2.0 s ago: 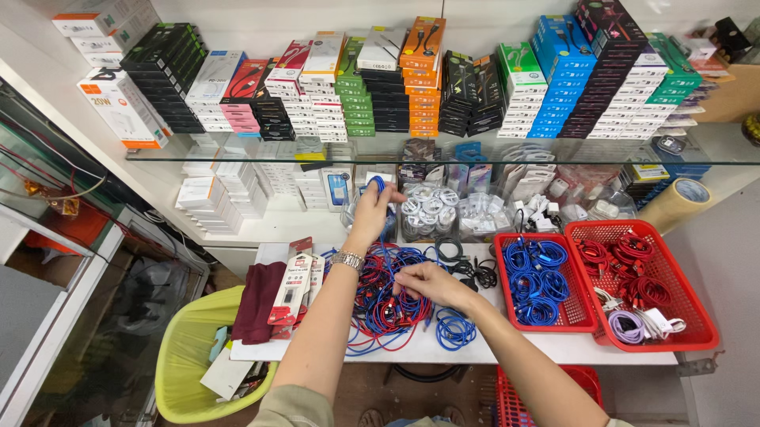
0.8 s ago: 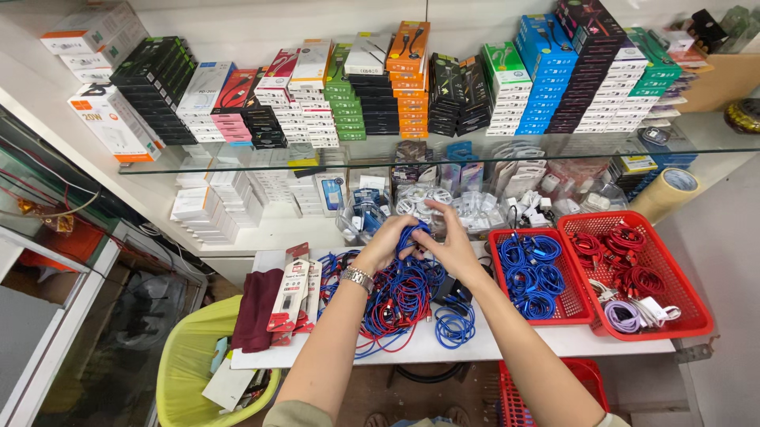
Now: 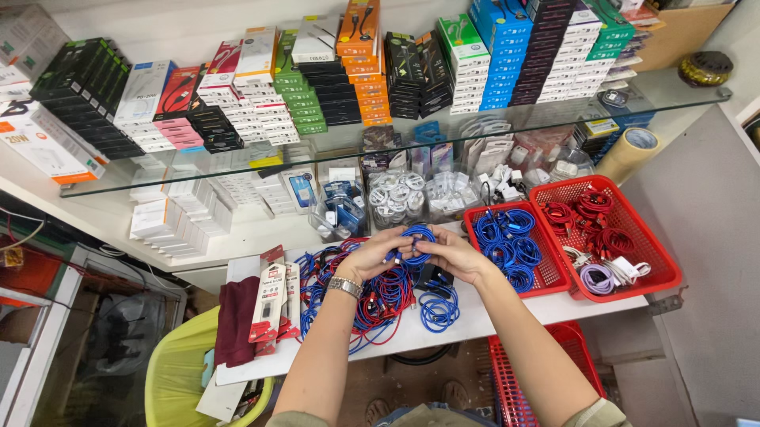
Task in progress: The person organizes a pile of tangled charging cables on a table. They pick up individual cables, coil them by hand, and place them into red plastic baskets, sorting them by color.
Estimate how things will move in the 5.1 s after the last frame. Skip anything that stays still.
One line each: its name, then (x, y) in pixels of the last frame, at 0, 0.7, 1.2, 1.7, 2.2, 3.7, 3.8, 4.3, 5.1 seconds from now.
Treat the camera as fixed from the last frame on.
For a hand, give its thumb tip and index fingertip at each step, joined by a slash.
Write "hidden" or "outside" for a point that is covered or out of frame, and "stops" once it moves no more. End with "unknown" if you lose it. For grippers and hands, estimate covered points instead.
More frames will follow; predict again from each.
blue charging cable: (417, 244) (501, 237) (496, 245) (498, 247) hidden hidden hidden hidden hidden
black charging cable: hidden hidden hidden hidden (334, 266) (330, 214) (331, 208) (343, 204) (336, 215)
left hand: (409, 238)/(416, 237) (487, 236)/(481, 225) (484, 258)/(482, 246) (406, 238)/(404, 231) (318, 262)/(317, 257) (322, 207)/(330, 215) (298, 197)/(313, 208) (362, 217)/(359, 225) (284, 222)/(300, 237)
right hand: (420, 245)/(415, 237) (510, 240)/(506, 239) (503, 243)/(510, 235) (418, 238)/(418, 230) (361, 290)/(350, 287) (334, 210)/(338, 217) (348, 220)/(349, 225) (346, 178)/(348, 196) (397, 194)/(393, 197)

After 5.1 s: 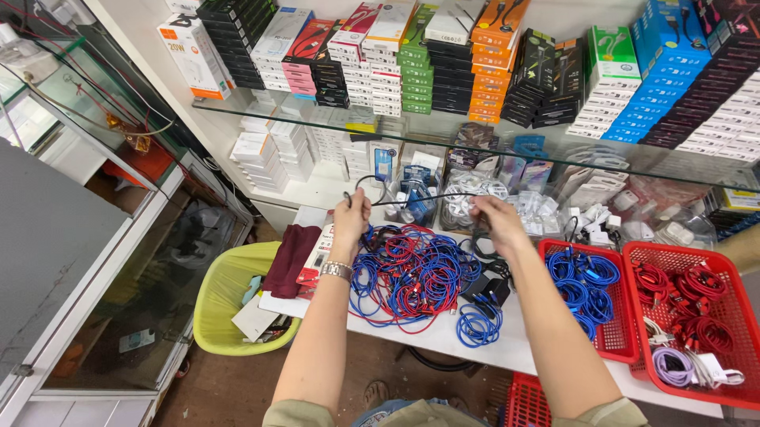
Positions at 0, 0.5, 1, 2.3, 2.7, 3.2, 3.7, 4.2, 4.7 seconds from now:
black charging cable: (410, 199) (391, 207) (431, 205) (419, 207) (405, 196) (450, 219) (430, 174) (424, 208) (434, 184)
left hand: (360, 190)/(370, 208) (363, 171)/(376, 189) (434, 212)/(442, 215) (413, 189)/(414, 200) (404, 162)/(415, 164) (454, 211)/(462, 228) (445, 172)/(450, 178) (438, 227)/(423, 217) (432, 192)/(422, 198)
right hand: (477, 200)/(471, 201) (516, 314)/(508, 299) (509, 224)/(507, 222) (447, 223)/(440, 227) (409, 283)/(404, 284) (487, 190)/(482, 191) (433, 234)/(432, 250) (470, 220)/(472, 223) (473, 188)/(471, 187)

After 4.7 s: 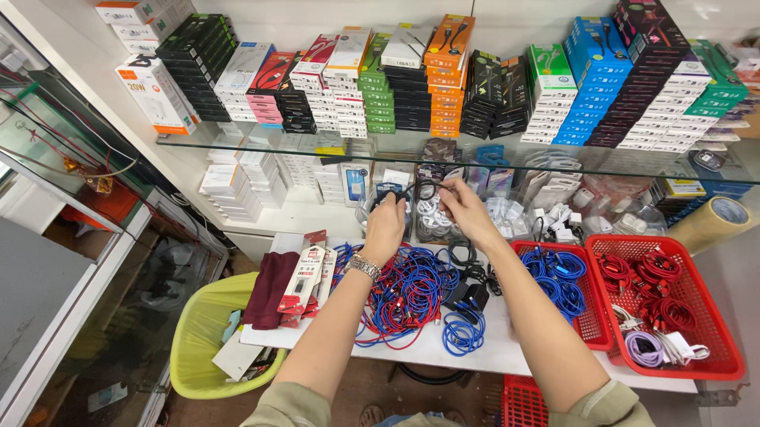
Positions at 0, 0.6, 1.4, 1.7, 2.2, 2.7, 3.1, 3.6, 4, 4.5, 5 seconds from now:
black charging cable: (406, 192) (396, 198) (387, 230) (389, 214) (379, 243) (362, 203) (392, 239) (422, 240) (445, 245) (518, 243) (649, 295)
left hand: (404, 200)/(396, 206) (384, 221)/(380, 231) (391, 220)/(394, 237) (384, 204)/(393, 216) (396, 229)/(393, 251) (376, 193)/(383, 201) (405, 217)/(411, 234) (422, 216)/(409, 230) (444, 242)/(442, 240) (495, 245)/(496, 231) (610, 299)/(608, 282)
right hand: (442, 193)/(440, 192) (489, 163)/(479, 171) (424, 212)/(418, 218) (426, 219)/(420, 222) (427, 215)/(424, 217) (391, 243)/(390, 240) (410, 233)/(415, 204) (418, 244)/(417, 233) (441, 250)/(442, 243) (507, 254)/(505, 249) (643, 307)/(641, 298)

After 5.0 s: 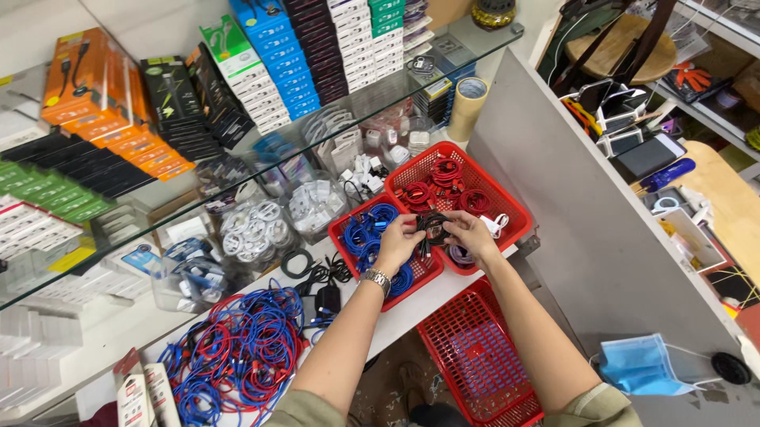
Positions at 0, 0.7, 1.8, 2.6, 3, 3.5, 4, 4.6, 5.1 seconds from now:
black charging cable: (432, 227) (447, 224) (434, 244) stops
blue charging cable: hidden hidden hidden (177, 304) (195, 233) (258, 223) (236, 307) (227, 335) (218, 341)
left hand: (423, 234)/(416, 218) (436, 232)/(432, 231) (247, 292)/(250, 288) (215, 327)/(186, 312) (222, 304)/(229, 300) (198, 305)/(212, 303) (229, 323)/(219, 295) (159, 361)/(149, 353) (165, 350)/(139, 359)
right hand: (447, 224)/(443, 216) (450, 227)/(449, 219) (281, 286)/(282, 283) (177, 292)/(182, 280) (195, 210)/(195, 206) (289, 206)/(282, 193) (228, 311)/(222, 300) (278, 260)/(283, 268) (231, 332)/(240, 340)

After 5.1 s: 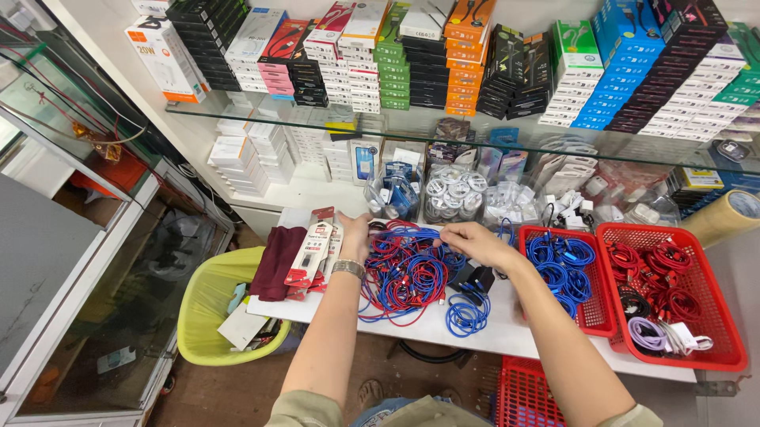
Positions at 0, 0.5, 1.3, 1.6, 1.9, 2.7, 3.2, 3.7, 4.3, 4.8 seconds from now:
blue charging cable: (410, 238) (420, 202) (421, 207) (431, 209) (405, 214) (394, 202) (400, 213) (395, 210) (420, 189) (421, 206)
left hand: (370, 218)/(346, 212) (353, 184)/(363, 196) (429, 196)/(440, 202) (428, 197)/(437, 213) (385, 197)/(388, 218) (335, 181)/(348, 175) (403, 188)/(407, 191) (353, 167)/(359, 168) (416, 175)/(424, 183) (425, 189)/(427, 207)
right hand: (440, 237)/(435, 248) (477, 223)/(462, 227) (439, 224)/(436, 220) (449, 224)/(456, 204) (465, 213)/(460, 220) (463, 227)/(456, 231) (427, 236)/(434, 247) (503, 278)/(506, 289) (439, 219)/(432, 208) (429, 218)/(428, 192)

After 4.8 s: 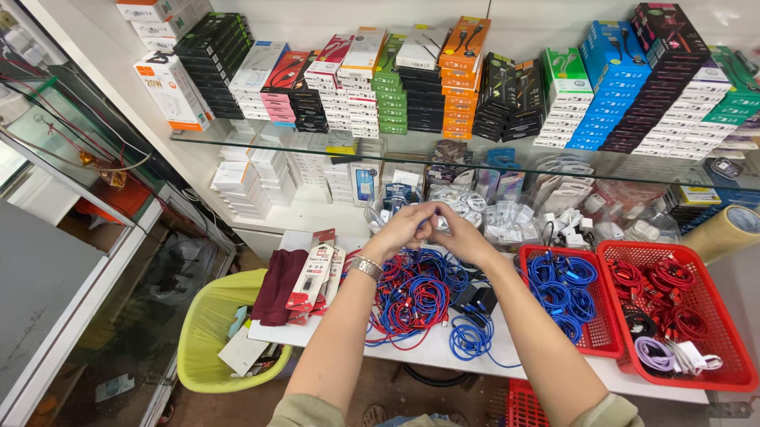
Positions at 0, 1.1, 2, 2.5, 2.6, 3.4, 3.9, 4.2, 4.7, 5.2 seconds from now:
blue charging cable: (425, 224) (373, 215) (436, 213) (402, 202) (432, 237) (434, 208) (450, 201) (454, 210) (432, 200) (426, 236)
left hand: (429, 208)/(431, 225) (338, 162)/(349, 157) (413, 231)/(420, 251) (413, 201)/(408, 199) (423, 235)/(411, 246) (354, 174)/(364, 179) (416, 205)/(414, 213) (381, 203)/(382, 213) (413, 173)/(419, 179) (433, 225)/(430, 248)
right hand: (433, 236)/(433, 210) (417, 289)/(410, 288) (481, 187)/(484, 181) (437, 243)/(433, 245) (458, 238)/(454, 238) (495, 236)/(490, 238) (490, 193)/(480, 197) (586, 212)/(571, 214) (462, 232)/(448, 235) (481, 216)/(478, 215)

